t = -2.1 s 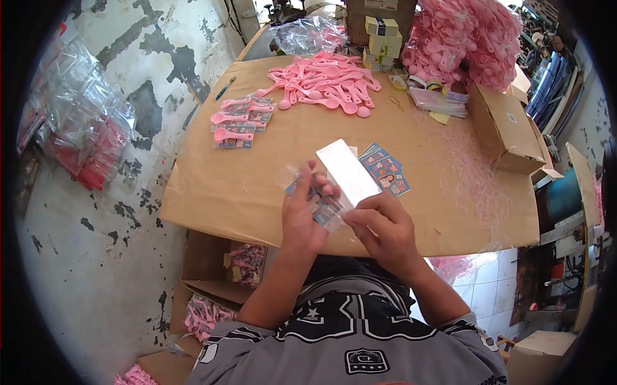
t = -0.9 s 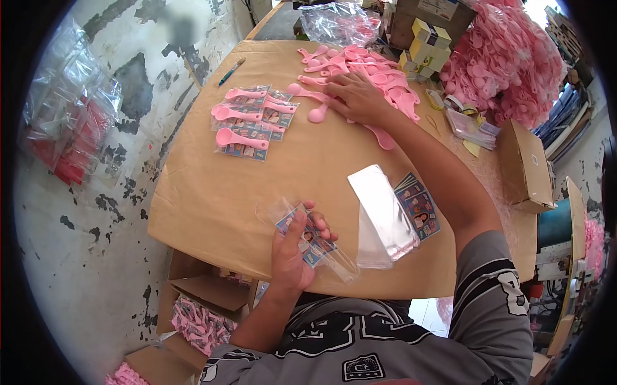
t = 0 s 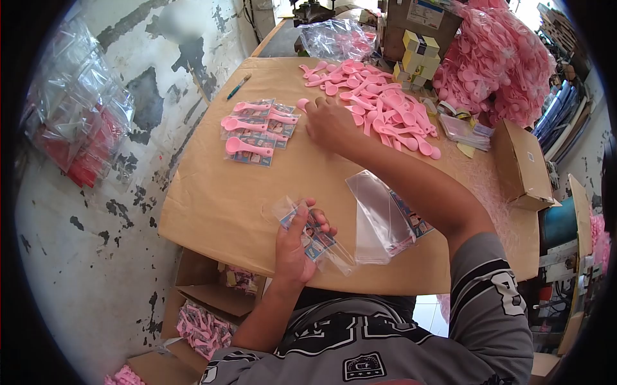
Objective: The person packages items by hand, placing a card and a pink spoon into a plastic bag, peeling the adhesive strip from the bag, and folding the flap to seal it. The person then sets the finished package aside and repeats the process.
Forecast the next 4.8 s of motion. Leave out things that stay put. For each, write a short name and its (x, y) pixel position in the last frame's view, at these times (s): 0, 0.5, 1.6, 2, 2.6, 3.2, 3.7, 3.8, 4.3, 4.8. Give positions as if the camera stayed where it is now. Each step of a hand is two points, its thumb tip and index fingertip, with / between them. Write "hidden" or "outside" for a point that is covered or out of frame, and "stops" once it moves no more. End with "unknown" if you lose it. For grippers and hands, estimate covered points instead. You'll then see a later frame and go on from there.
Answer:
clear plastic bag with blue card: (312, 237) (306, 235) (358, 245) (353, 229) (381, 233) (381, 250) (383, 256) (380, 250) (378, 241) (386, 248)
pink plastic spoon: (307, 107) (322, 131) (379, 267) (372, 234) (402, 235) hidden hidden hidden (398, 243) (408, 248)
left hand: (300, 207)/(312, 202) (287, 208)/(301, 201) (338, 218)/(356, 203) (337, 197)/(357, 184) (376, 224)/(378, 200) (382, 244)/(380, 203) (388, 249)/(385, 212) (385, 240)/(381, 212) (373, 228)/(376, 214) (363, 236)/(369, 232)
right hand: (312, 121)/(311, 113) (346, 142)/(345, 133) (376, 263)/(386, 249) (395, 248)/(404, 221) (389, 231)/(397, 200) (400, 214)/(406, 199) (448, 201)/(452, 198) (468, 198)/(471, 196) (395, 227)/(391, 220) (408, 228)/(402, 230)

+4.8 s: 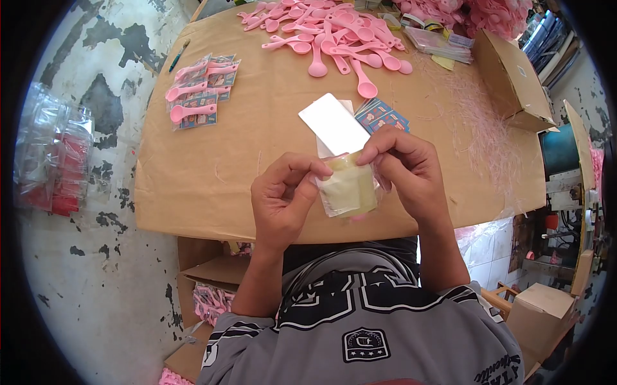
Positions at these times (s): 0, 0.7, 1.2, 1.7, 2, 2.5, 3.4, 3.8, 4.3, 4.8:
left hand: (315, 176)/(321, 169) (252, 146)/(252, 123) (244, 164)/(241, 129) (288, 208)/(274, 166) (309, 233)/(287, 187) (317, 258)/(308, 220) (394, 297)/(387, 285) (364, 253)/(360, 249) (359, 240)/(353, 236) (353, 239)/(350, 238)
right hand: (372, 156)/(364, 161) (439, 138)/(444, 122) (478, 115)/(480, 97) (437, 162)/(436, 139) (390, 229)/(396, 183) (432, 198)/(442, 166) (442, 113)/(425, 97) (398, 101)/(367, 89) (452, 108)/(434, 86) (434, 100)/(412, 81)

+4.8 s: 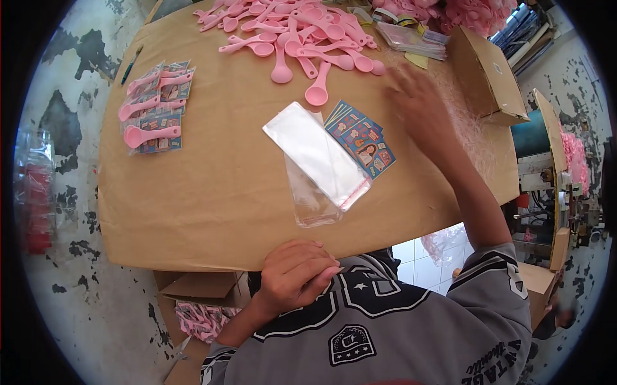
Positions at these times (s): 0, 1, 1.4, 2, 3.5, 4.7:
clear plastic bag: hidden (313, 199) (313, 199) (277, 167) (272, 164) (268, 191)
blue picture card: (369, 148) (369, 148) (369, 148) (371, 146) (320, 144) (319, 184)
left hand: (336, 266)/(332, 265) (335, 263)/(332, 262) (293, 235)/(290, 226) (293, 184)/(273, 181) (292, 196)/(287, 193) (284, 210)/(312, 197)
right hand: (410, 105)/(387, 84) (412, 107)/(396, 89) (397, 137)/(398, 106) (374, 153)/(395, 151) (322, 194)/(327, 169) (327, 217)/(331, 208)

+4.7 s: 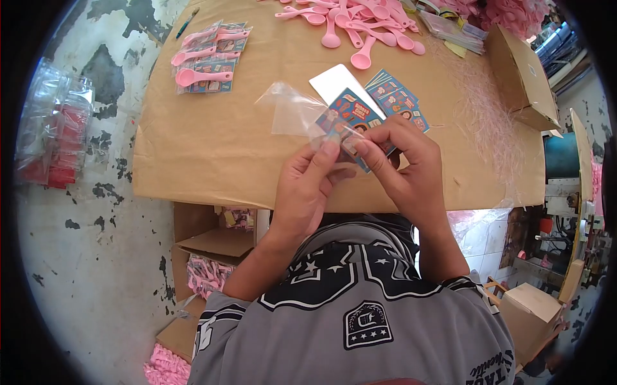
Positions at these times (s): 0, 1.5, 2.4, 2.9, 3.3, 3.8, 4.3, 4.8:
clear plastic bag: (308, 117) (360, 140) (354, 153) (267, 140) (272, 150) (272, 116) (329, 143) (318, 152)
blue picture card: (355, 123) (348, 126) (338, 140) (262, 133) (265, 142) (258, 119) (316, 139) (302, 135)
pink plastic spoon: hidden hidden hidden hidden (352, 29) (376, 140) (316, 133) (297, 130)
left hand: (320, 137)/(347, 134) (347, 131)/(360, 121) (327, 113)/(335, 80) (238, 108)/(252, 96) (232, 121)/(252, 106) (207, 105)/(232, 82) (280, 108)/(315, 93) (280, 109)/(306, 96)
right hand: (359, 146)/(363, 142) (384, 143)/(386, 136) (355, 153)/(363, 149) (384, 93)/(381, 83) (364, 33)/(349, 15) (413, 139)/(417, 135) (360, 165)/(378, 148) (395, 184)/(388, 173)

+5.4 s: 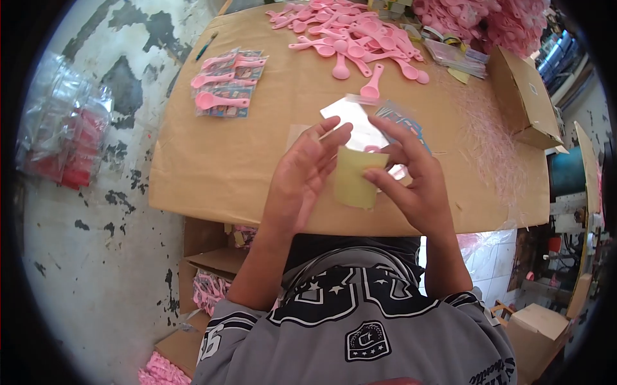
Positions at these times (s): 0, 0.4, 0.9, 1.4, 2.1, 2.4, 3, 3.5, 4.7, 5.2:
clear plastic bag: (360, 171) (346, 187) (362, 191) (347, 183) (358, 179) (361, 194) (349, 184) (208, 137) stops
blue picture card: (359, 177) (345, 195) (361, 203) (348, 189) (359, 189) (361, 194) (349, 186) (209, 138) stops
pink plastic spoon: (370, 151) hidden hidden hidden (361, 161) (361, 169) (348, 171) (206, 135) stops
clear plastic bag: (301, 137) (301, 137) (301, 137) (301, 137) (301, 137) (301, 137) (301, 137) (301, 137) (327, 163) (288, 158)
left hand: (315, 141)/(335, 122) (354, 157)/(348, 126) (378, 181)/(374, 130) (349, 160)/(342, 127) (343, 161)/(346, 149) (342, 166)/(345, 161) (333, 190)/(335, 161) (254, 142)/(251, 115) (323, 169)/(313, 161) (279, 163)/(283, 146)
right hand: (368, 173)/(373, 126) (387, 144)/(399, 118) (386, 144)/(388, 131) (424, 149)/(415, 143) (386, 157)/(378, 152) (395, 167)/(389, 170) (359, 171)/(363, 139) (417, 138)/(430, 125) (421, 131)/(420, 130) (417, 147)/(416, 138)

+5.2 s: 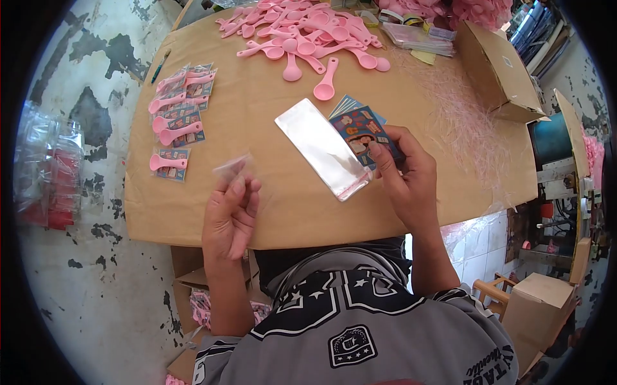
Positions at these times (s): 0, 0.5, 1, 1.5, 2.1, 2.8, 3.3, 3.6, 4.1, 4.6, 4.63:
clear plastic bag: (241, 178) (259, 157) (265, 156) (303, 158) (295, 192) (250, 186) (222, 176) (220, 175) (250, 173) stops
blue picture card: (366, 137) (314, 172) (304, 171) (292, 162) (257, 182) (231, 184) (200, 178) (204, 175) (227, 172) (243, 177) (240, 178)
pink plastic spoon: (327, 81) (327, 81) (327, 81) (327, 81) (327, 81) (326, 81) (320, 110) (277, 187) (272, 178) (240, 165) (237, 165)
left hand: (233, 185)/(237, 166) (259, 158)/(260, 145) (271, 165)/(272, 147) (307, 175)/(301, 150) (252, 165)/(258, 130) (206, 163)/(222, 148) (171, 173)/(183, 150) (174, 167)/(192, 142) (204, 154)/(228, 129) (227, 154)/(247, 137) (225, 153)/(245, 137)
right hand: (376, 146)/(375, 136) (334, 172)/(331, 165) (330, 169)/(331, 158) (321, 162)/(324, 158) (290, 190)/(305, 183) (336, 81)/(319, 74) (330, 128)/(330, 120) (299, 201)/(292, 191) (303, 198)/(301, 185) (319, 198)/(326, 169) (322, 226)/(338, 202)

